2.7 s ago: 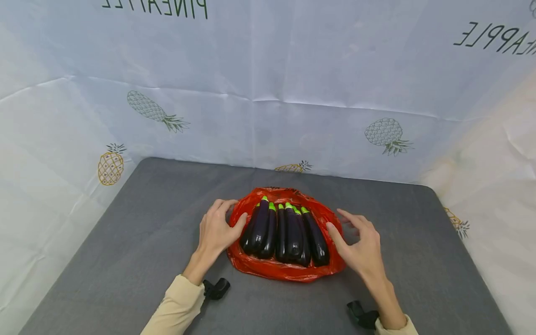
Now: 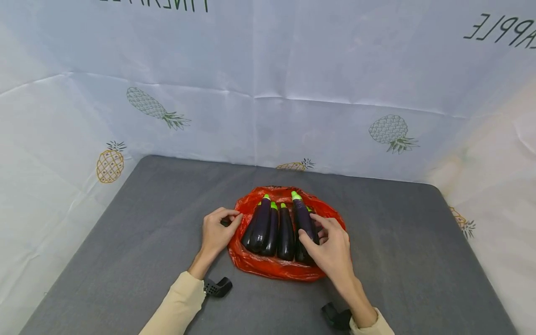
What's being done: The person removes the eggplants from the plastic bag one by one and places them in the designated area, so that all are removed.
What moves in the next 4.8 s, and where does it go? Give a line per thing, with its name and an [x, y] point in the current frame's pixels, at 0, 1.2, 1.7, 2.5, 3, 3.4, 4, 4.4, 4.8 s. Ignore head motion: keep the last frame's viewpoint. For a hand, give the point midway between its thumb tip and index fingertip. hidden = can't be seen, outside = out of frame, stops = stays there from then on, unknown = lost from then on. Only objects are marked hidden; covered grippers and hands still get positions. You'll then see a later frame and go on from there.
purple eggplant with green stem: [303, 221] [351, 215] [357, 218] [355, 221] stops
right hand: [305, 226] [355, 220] [361, 221] [360, 226] [358, 228] [358, 227] [360, 227] [359, 222] [352, 217]

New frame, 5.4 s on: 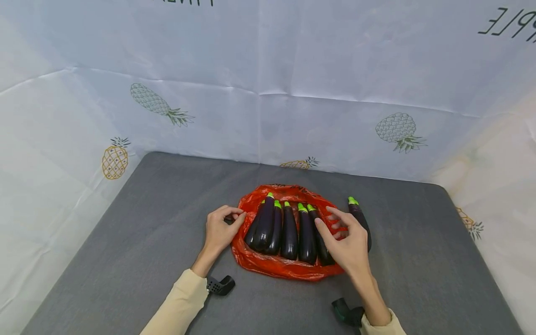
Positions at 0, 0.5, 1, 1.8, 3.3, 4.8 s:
purple eggplant with green stem: [265, 222] [265, 222] [265, 222] [265, 220] [268, 217] [311, 206]
right hand: [323, 218] [299, 218] [278, 219] [265, 217] [269, 219] [314, 210]

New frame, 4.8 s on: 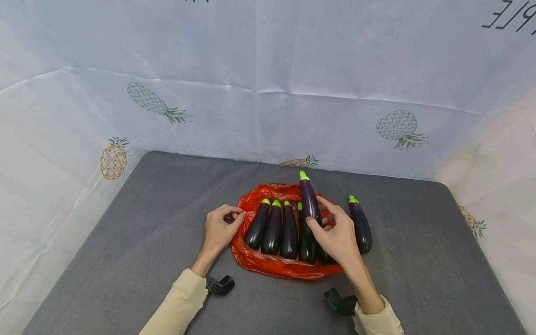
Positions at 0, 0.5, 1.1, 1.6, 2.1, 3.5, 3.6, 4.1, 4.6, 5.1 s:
purple eggplant with green stem: [311, 205] [328, 205] [361, 206] [375, 212] [379, 217] [374, 222] stops
right hand: [313, 209] [332, 208] [366, 211] [383, 212] [387, 218] [382, 226] [382, 225] [385, 224] [384, 216] [371, 215]

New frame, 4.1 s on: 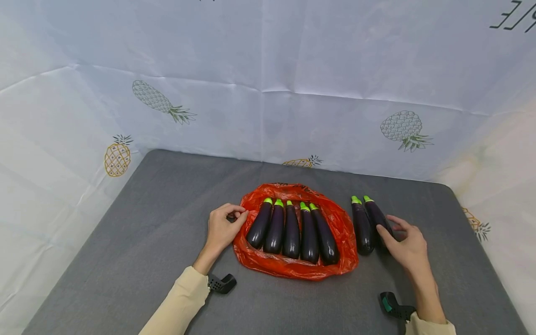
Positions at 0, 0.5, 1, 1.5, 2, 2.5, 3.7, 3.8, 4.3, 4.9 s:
right hand: [388, 225] [387, 217] [374, 216] [352, 220] [336, 226] [331, 228] [326, 235] stops

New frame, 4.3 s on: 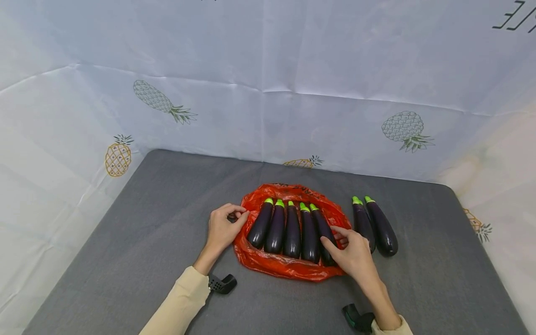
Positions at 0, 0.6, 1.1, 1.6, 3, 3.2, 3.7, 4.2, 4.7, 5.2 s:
purple eggplant with green stem: [325, 234] [325, 232] [327, 229] [328, 228] [340, 219] [344, 218] [358, 215] [376, 212] [388, 213] [401, 216]
right hand: [327, 236] [328, 235] [329, 231] [331, 231] [346, 222] [350, 221] [365, 219] [384, 216] [397, 215] [413, 217]

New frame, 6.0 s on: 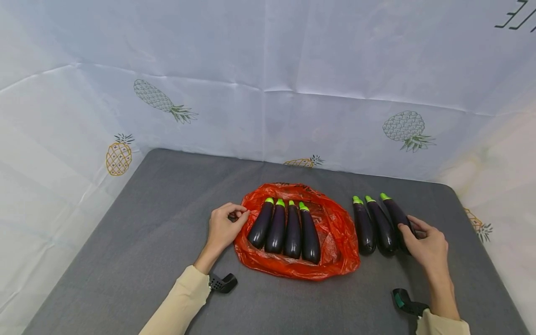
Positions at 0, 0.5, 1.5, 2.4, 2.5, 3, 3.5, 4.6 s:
right hand: [411, 223] [408, 225] [406, 225] [408, 216] [407, 215] [393, 212] [369, 213] [324, 227]

